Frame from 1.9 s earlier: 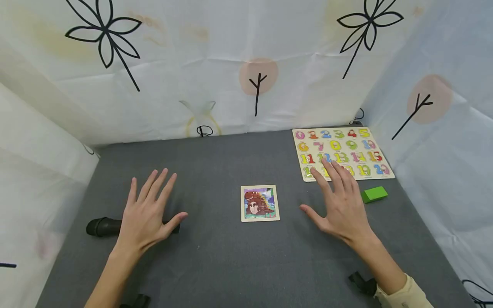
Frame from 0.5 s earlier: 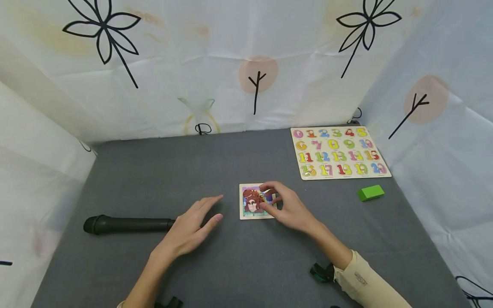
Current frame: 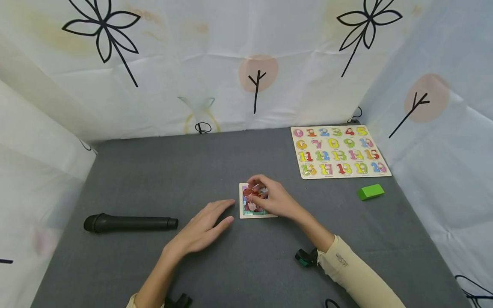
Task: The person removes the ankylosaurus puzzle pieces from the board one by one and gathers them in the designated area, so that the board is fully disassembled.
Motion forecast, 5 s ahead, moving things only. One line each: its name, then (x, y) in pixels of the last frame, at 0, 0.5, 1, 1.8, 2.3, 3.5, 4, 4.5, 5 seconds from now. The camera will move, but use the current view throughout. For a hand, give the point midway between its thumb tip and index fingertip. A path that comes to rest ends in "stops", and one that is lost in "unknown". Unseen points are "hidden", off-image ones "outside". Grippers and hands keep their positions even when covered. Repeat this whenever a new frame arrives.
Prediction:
left hand: (233, 211) (240, 212) (240, 207) stops

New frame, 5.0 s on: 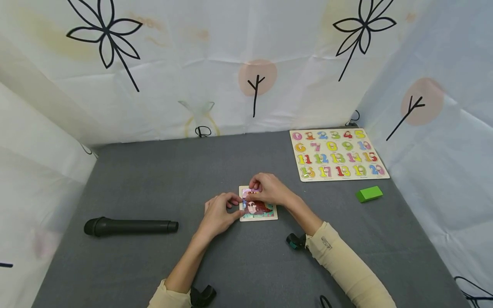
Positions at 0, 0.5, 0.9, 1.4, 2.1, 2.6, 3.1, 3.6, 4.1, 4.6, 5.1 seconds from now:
pink and red corner puzzle piece: (247, 193) (247, 193) (247, 193) (247, 193) (247, 193) (247, 193) (247, 193) (248, 193) (249, 193) (263, 188) (280, 189)
right hand: (247, 195) (246, 195) (247, 196) (246, 195) (247, 195) (248, 194) (246, 194) (245, 194) (247, 193) (262, 188) (280, 188)

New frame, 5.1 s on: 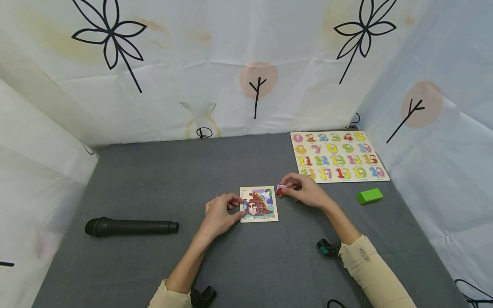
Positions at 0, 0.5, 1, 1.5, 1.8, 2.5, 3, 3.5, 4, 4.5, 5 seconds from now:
pink and red edge puzzle piece: (258, 194) (258, 194) (258, 194) (258, 194) (258, 194) (258, 194) (258, 193) (258, 192) (259, 192) (265, 191) (282, 190)
right hand: (280, 190) (281, 190) (281, 191) (276, 192) (266, 194) (248, 197) (250, 197) (250, 197) (252, 192) (261, 192) (278, 191)

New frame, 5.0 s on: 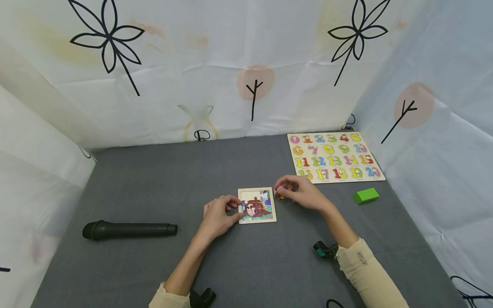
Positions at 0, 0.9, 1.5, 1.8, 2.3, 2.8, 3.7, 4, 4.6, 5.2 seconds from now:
pink and red edge puzzle piece: (280, 191) (294, 192) (293, 194) hidden hidden hidden hidden hidden hidden (294, 193)
purple and white corner puzzle piece: (266, 196) (266, 196) (266, 196) (266, 196) (266, 196) (265, 196) (265, 195) (267, 195) (279, 193) (299, 194)
left hand: (241, 212) (241, 211) (241, 211) (241, 207) (254, 208) (261, 212) stops
right hand: (275, 192) (290, 192) (288, 192) (281, 191) (264, 195) (261, 197) (262, 199) (262, 196) (278, 190) (298, 191)

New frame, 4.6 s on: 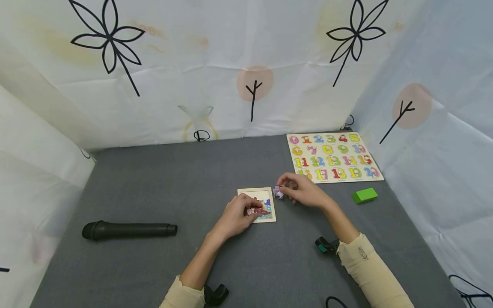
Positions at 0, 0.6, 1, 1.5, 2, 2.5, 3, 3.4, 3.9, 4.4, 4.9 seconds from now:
purple and white corner puzzle piece: (279, 192) (299, 193) (304, 194) stops
left hand: (259, 212) (259, 212) (260, 212) (260, 213) (260, 213) (257, 216) (250, 223) (247, 226) stops
right hand: (277, 190) (298, 191) (304, 192) (305, 193) (298, 194) (294, 194) (290, 194) (278, 195) (256, 202) (242, 205) (241, 207)

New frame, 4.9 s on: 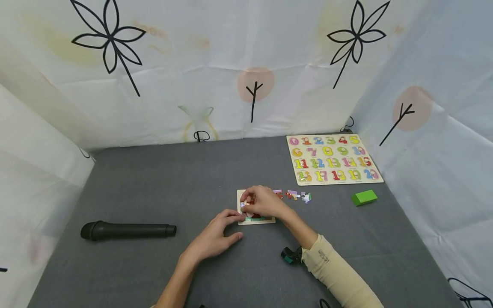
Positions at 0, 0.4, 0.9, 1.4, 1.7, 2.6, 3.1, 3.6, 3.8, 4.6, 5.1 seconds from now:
blue and red edge puzzle piece: (245, 206) (245, 206) (254, 205) (278, 205) (282, 208) (280, 209) hidden hidden hidden hidden hidden
right hand: (241, 208) (241, 207) (251, 205) (276, 205) (279, 207) (275, 207) (257, 206) (251, 206) stops

